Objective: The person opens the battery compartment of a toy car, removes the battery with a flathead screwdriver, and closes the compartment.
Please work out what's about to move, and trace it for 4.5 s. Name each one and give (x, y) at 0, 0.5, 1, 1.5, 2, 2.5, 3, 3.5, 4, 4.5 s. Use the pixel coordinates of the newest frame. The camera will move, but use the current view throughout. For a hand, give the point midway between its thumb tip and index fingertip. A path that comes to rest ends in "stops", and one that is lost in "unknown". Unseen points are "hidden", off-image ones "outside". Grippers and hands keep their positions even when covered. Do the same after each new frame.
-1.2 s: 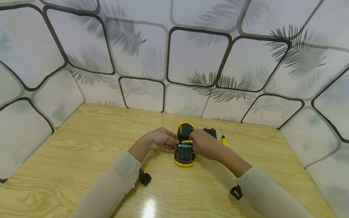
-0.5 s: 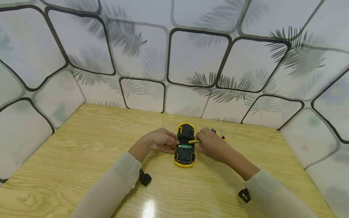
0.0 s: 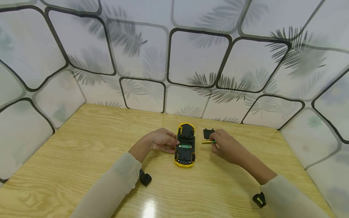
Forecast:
right hand: (211, 142) (215, 146) (213, 148) (213, 148) (213, 148) (209, 142) (195, 141) (185, 146) stops

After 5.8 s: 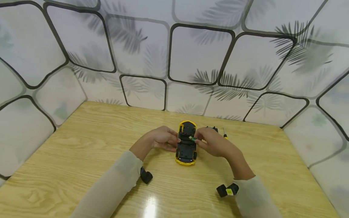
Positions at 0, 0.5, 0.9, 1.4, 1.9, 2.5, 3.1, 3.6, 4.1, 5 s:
green battery: (193, 139) (207, 140) (211, 146) (211, 150) (212, 152) (214, 154) stops
right hand: (195, 141) (208, 141) (213, 147) (213, 150) (213, 152) (212, 147) (216, 138) (220, 127) (217, 127) (214, 128)

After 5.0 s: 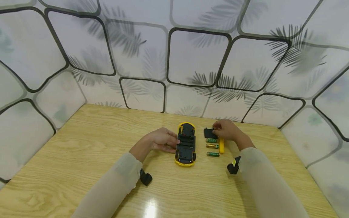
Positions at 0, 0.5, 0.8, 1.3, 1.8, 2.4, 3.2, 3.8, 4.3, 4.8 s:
black battery cover: (210, 133) (210, 134) (211, 133) (210, 132) (211, 125) (203, 129) (193, 135) (187, 138) (187, 140) (186, 141)
right hand: (212, 129) (212, 130) (212, 129) (214, 128) (215, 120) (208, 123) (198, 128) (192, 132) stops

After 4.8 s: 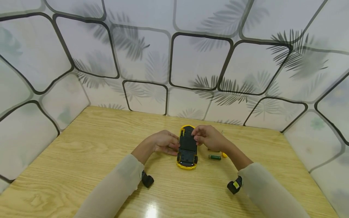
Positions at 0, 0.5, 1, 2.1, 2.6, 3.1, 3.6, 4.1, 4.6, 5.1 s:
right hand: (193, 137) (194, 138) (194, 137) (190, 141) (191, 142) (192, 143) (191, 143) (191, 143) (191, 143) (186, 145)

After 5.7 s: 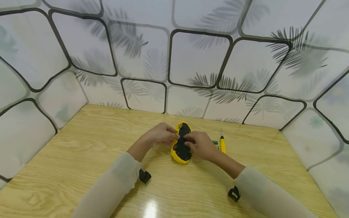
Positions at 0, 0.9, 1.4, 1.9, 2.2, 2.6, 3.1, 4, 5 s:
left hand: (178, 134) (187, 137) (188, 138) (189, 139) (188, 139) (183, 135) (180, 136) (184, 137) (186, 140)
right hand: (183, 141) (189, 143) (191, 138) (188, 137) (189, 136) (189, 136) (189, 136) (194, 137) (192, 145)

